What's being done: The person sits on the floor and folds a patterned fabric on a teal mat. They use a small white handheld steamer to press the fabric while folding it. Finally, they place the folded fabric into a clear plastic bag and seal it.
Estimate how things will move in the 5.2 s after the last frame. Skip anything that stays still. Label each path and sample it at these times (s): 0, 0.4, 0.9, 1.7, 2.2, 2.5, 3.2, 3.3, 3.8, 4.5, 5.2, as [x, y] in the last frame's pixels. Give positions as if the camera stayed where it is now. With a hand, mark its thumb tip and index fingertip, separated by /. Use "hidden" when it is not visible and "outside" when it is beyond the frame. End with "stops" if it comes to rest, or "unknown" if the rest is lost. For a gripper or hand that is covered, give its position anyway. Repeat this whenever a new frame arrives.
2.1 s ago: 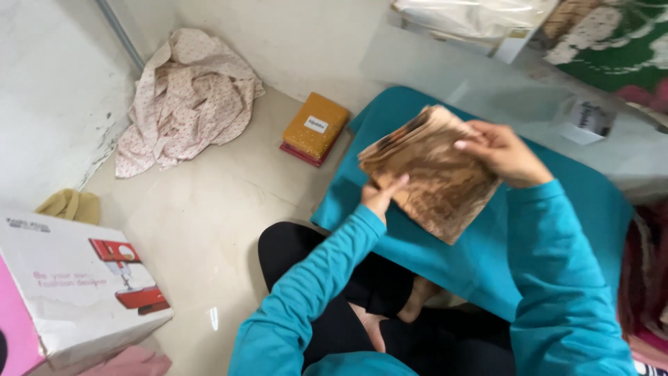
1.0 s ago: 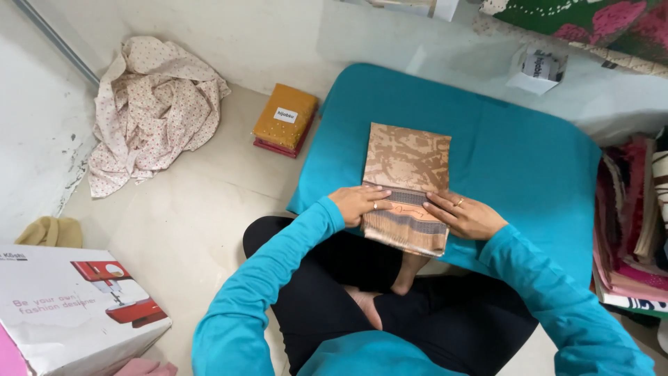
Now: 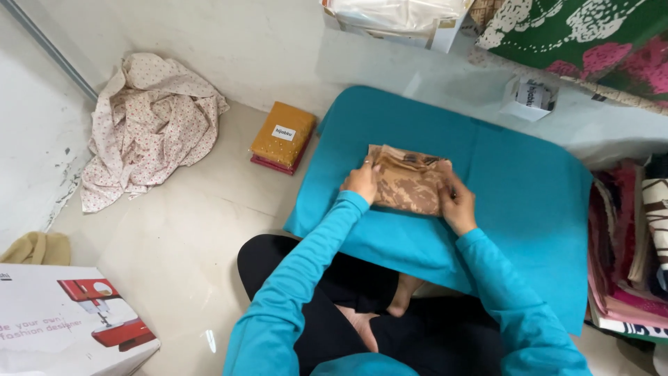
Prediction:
brown patterned fabric: [408, 182] [408, 181] [405, 182] [410, 183] [408, 184] [408, 185] [456, 211] [477, 232] [488, 235] [482, 234] [482, 234]
left hand: [377, 167]/[370, 158] [383, 172]/[365, 160] [370, 184]/[377, 156] [405, 173]/[404, 152] [394, 163]/[393, 147] [396, 160]/[391, 151] [429, 180]/[439, 174] [448, 189]/[460, 182] [454, 191]/[459, 179] [397, 4]/outside outside
right hand: [441, 183]/[442, 161] [441, 184]/[439, 162] [437, 180]/[440, 159] [416, 187]/[426, 161] [422, 167]/[422, 152] [418, 162]/[423, 162] [492, 218]/[504, 210] [517, 227]/[527, 220] [469, 236]/[477, 209] [455, 230]/[466, 207] [455, 230]/[466, 206]

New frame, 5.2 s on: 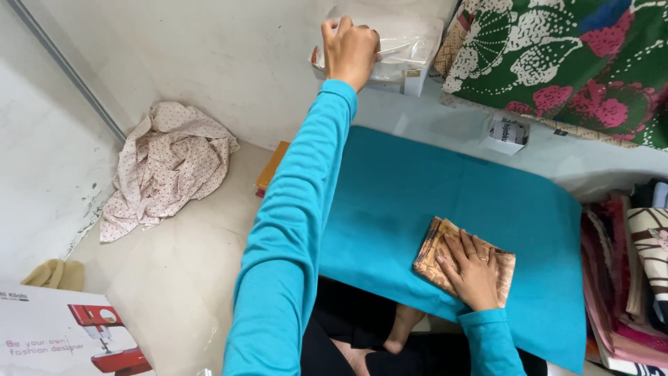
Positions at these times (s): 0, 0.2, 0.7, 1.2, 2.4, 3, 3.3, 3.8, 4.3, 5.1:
clear plastic bag: hidden [391, 45] [392, 36] [395, 35] [332, 47] [387, 228] [385, 262] [335, 247] [316, 254] [311, 258]
clear plastic bag: hidden hidden hidden hidden [337, 48] [391, 223] [395, 241] [454, 195] [399, 163] [374, 30]
left hand: [373, 51]/[372, 46] [369, 39]/[374, 41] [364, 24]/[371, 30] [385, 10]/[383, 15] [277, 13]/[274, 4] [370, 208]/[367, 202] [373, 230]/[370, 229] [316, 228]/[319, 220] [297, 234]/[299, 227] [291, 235]/[294, 229]
right hand: [437, 260]/[448, 236] [436, 260]/[448, 237] [437, 258]/[448, 236] [437, 258]/[448, 234] [438, 258]/[449, 235] [444, 250]/[452, 223] [430, 230]/[432, 228] [519, 220]/[517, 212] [439, 179]/[443, 172] [401, 45]/[408, 10]

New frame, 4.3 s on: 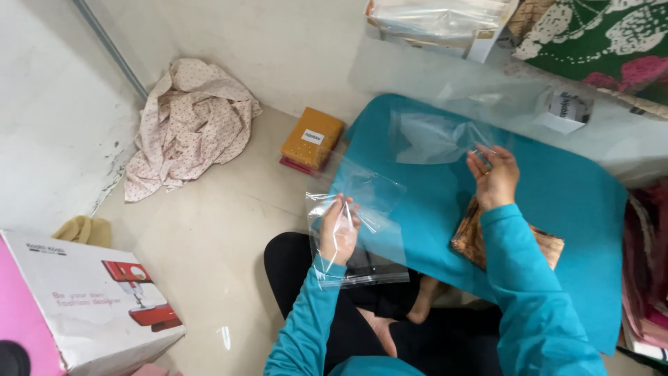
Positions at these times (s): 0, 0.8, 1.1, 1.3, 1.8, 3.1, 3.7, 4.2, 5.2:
clear plastic bag: [357, 225] [350, 228] [347, 225] [347, 227] [380, 198] [445, 194] [462, 162] [402, 196] [416, 181]
clear plastic bag: [449, 136] outside outside outside hidden hidden hidden hidden hidden
left hand: [339, 203]/[340, 196] [331, 203]/[333, 197] [326, 203]/[329, 198] [326, 202]/[328, 197] [356, 185]/[361, 186] [451, 226]/[447, 198] [461, 218]/[441, 177] [406, 225]/[403, 209] [445, 225]/[445, 199]
right hand: [493, 156]/[497, 149] outside [468, 7]/[482, 19] outside [413, 260]/[395, 235] [486, 205]/[488, 199] [514, 184]/[511, 179] [438, 253]/[437, 239] [521, 237]/[524, 222]

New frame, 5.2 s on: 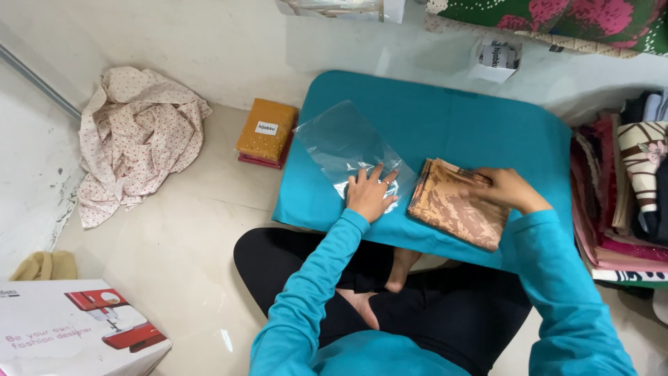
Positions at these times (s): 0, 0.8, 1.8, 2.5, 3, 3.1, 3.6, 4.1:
brown patterned fabric: [460, 204] [479, 212] [447, 236] [437, 242] [437, 239] [439, 238] [434, 246] [452, 249]
left hand: [397, 196]/[394, 171] [427, 208]/[441, 178] [424, 216]/[428, 193] [426, 211]/[428, 201] [421, 212]/[424, 204] [427, 215]/[432, 203] [422, 231]/[437, 214] [379, 203]/[379, 189]
right hand: [468, 193]/[470, 178] [519, 221]/[511, 200] [477, 247]/[482, 203] [432, 286]/[445, 236] [433, 273]/[451, 240] [437, 270]/[450, 245] [412, 263]/[426, 250] [460, 257]/[454, 245]

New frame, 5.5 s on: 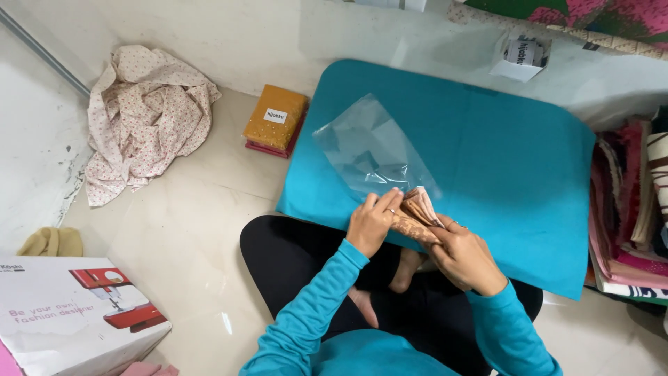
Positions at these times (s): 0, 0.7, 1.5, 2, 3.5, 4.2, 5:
brown patterned fabric: [424, 223] [423, 219] [416, 217] [410, 220] [404, 224] [401, 221] [406, 215]
clear plastic bag: [374, 154] [360, 154] [366, 177] [354, 175] [348, 173] [344, 179] [349, 182]
left hand: [395, 206]/[399, 193] [391, 203]/[407, 191] [398, 206]/[416, 192] [378, 214]/[397, 186] [398, 178]/[404, 169] [401, 175]/[403, 172] [404, 174]/[409, 171]
right hand: [435, 247]/[426, 233] [427, 234]/[420, 221] [417, 224]/[413, 208] [424, 207]/[403, 189] [410, 198]/[411, 187] [409, 186]/[416, 183] [433, 210]/[438, 194]

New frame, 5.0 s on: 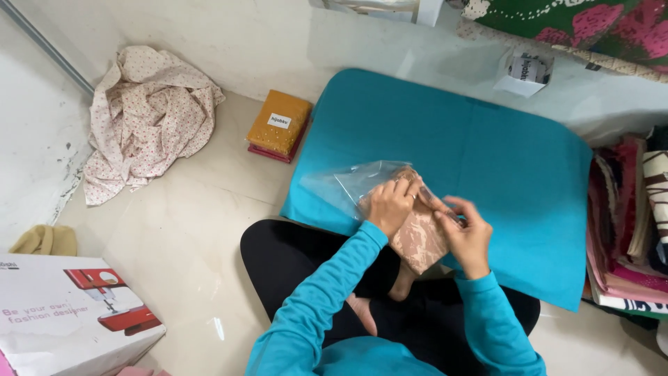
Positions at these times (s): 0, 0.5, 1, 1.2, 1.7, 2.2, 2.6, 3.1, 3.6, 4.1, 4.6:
brown patterned fabric: [412, 222] [417, 223] [412, 223] [411, 225] [408, 223] [411, 225] [416, 229] [409, 225] [410, 222] [417, 231] [425, 242]
clear plastic bag: [357, 187] [358, 171] [360, 173] [359, 172] [359, 169] [354, 152] [362, 159] [363, 161] [362, 161] [370, 168] [377, 179]
left hand: [413, 182]/[417, 178] [400, 194]/[397, 180] [366, 186]/[366, 175] [366, 187]/[358, 182] [374, 150]/[374, 153] [413, 174]/[414, 147] [412, 195]/[411, 192] [418, 183]/[418, 189] [384, 203]/[357, 183] [390, 212]/[379, 195] [400, 222]/[399, 216]
right hand: [440, 219]/[445, 203] [439, 236]/[452, 225] [441, 234]/[450, 226] [441, 235]/[451, 226] [441, 234]/[448, 224] [446, 230]/[452, 207] [433, 224]/[443, 210] [432, 222]/[424, 207] [423, 214]/[437, 213] [439, 214]/[434, 210] [461, 219]/[452, 217]

